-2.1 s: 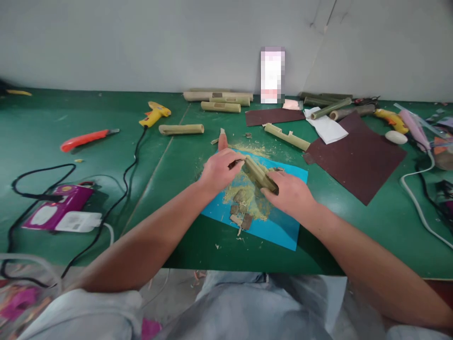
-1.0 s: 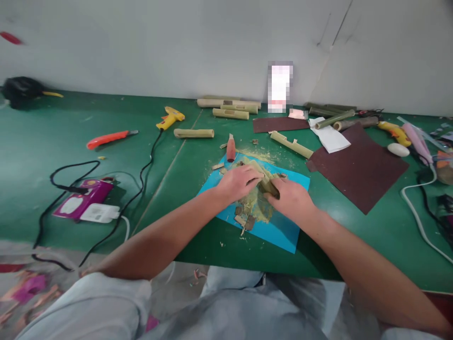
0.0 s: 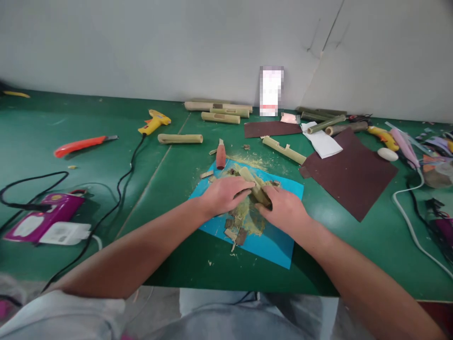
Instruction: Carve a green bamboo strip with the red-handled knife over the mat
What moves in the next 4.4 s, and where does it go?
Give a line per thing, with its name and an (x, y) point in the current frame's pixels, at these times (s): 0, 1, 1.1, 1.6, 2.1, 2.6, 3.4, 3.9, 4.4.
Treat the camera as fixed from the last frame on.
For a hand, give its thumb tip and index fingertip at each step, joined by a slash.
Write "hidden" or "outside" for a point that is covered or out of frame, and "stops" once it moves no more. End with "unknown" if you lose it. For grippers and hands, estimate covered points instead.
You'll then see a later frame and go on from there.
green bamboo tube with slot: (255, 188) (255, 189) (254, 188) (254, 187) (253, 187) (255, 188) (259, 181) (260, 175) (261, 169)
blue mat: (249, 213) (249, 213) (249, 213) (249, 213) (249, 213) (249, 213) (254, 207) (259, 194) (255, 193)
small folded sandpaper piece: (244, 192) (243, 194) (243, 193) (243, 193) (242, 193) (244, 193) (250, 187) (252, 180) (253, 174)
right hand: (260, 204)/(263, 198) (258, 207)/(258, 191) (258, 207)/(259, 191) (258, 207)/(259, 193) (278, 181)/(279, 177) (279, 180)/(278, 177) (278, 170)/(278, 174) (282, 160)/(281, 164) (269, 180)/(273, 180)

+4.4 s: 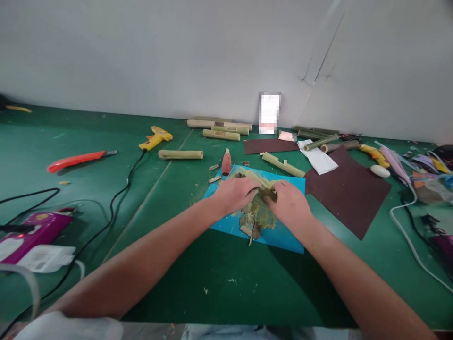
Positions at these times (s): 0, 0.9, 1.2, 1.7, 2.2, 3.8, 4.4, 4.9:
small folded sandpaper piece: (253, 190) (249, 188) (247, 187) (245, 185) (251, 199) hidden hidden hidden
left hand: (255, 189)/(260, 189) (252, 185)/(253, 186) (251, 186)/(255, 185) (250, 183)/(252, 180) (255, 193)/(257, 195) (253, 193)/(255, 196) (255, 194)/(254, 197) (253, 192)/(256, 192)
right hand: (269, 196)/(272, 196) (260, 207)/(266, 207) stops

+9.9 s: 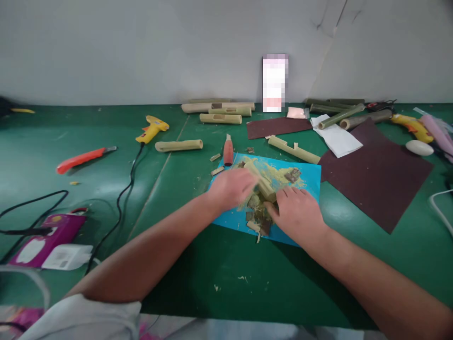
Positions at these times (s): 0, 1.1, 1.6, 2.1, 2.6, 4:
small folded sandpaper piece: hidden (258, 201) (259, 200) (256, 187) hidden hidden
left hand: (257, 185)/(254, 188) (260, 188)/(258, 193) (264, 192)/(260, 197) (258, 186)/(263, 183) (264, 189)/(266, 187) (261, 191)/(268, 184)
right hand: (269, 200)/(278, 202) (270, 200)/(277, 201) (270, 200)/(277, 201) (269, 202)/(277, 194) (270, 198)/(275, 190) (269, 196)/(278, 196)

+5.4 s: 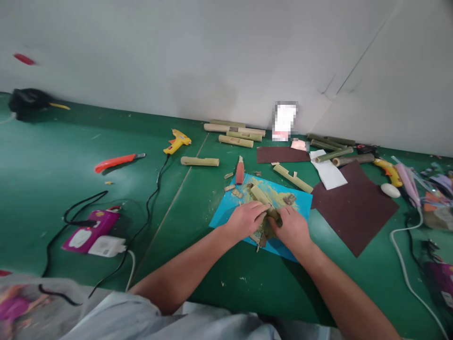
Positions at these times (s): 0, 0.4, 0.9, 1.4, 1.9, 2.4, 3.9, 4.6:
small folded sandpaper piece: hidden hidden hidden hidden hidden hidden (235, 190) (227, 196)
left hand: (265, 212)/(271, 207) (255, 197)/(259, 191) (263, 204)/(267, 202) (255, 198)/(259, 191) (259, 200)/(263, 196) (261, 204)/(265, 202) (243, 190)/(246, 186) (236, 195)/(238, 191)

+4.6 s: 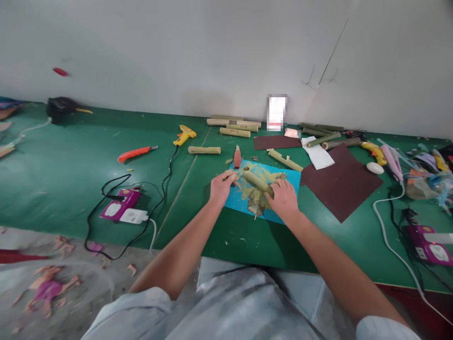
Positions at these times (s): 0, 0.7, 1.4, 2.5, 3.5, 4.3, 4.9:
small folded sandpaper piece: (228, 177) (224, 184) (222, 183) (236, 167) (244, 166) (249, 174) (240, 170)
left hand: (235, 175)/(238, 173) (231, 182)/(233, 180) (230, 181)/(232, 179) (242, 165)/(245, 162) (248, 163)/(252, 162) (253, 172)/(258, 168) (246, 167)/(249, 165)
right hand: (267, 192)/(270, 189) (265, 194)/(267, 189) (274, 173)/(279, 170) (266, 185)/(267, 181) (269, 181)/(271, 179) (267, 181)/(267, 181) (264, 183)/(264, 181)

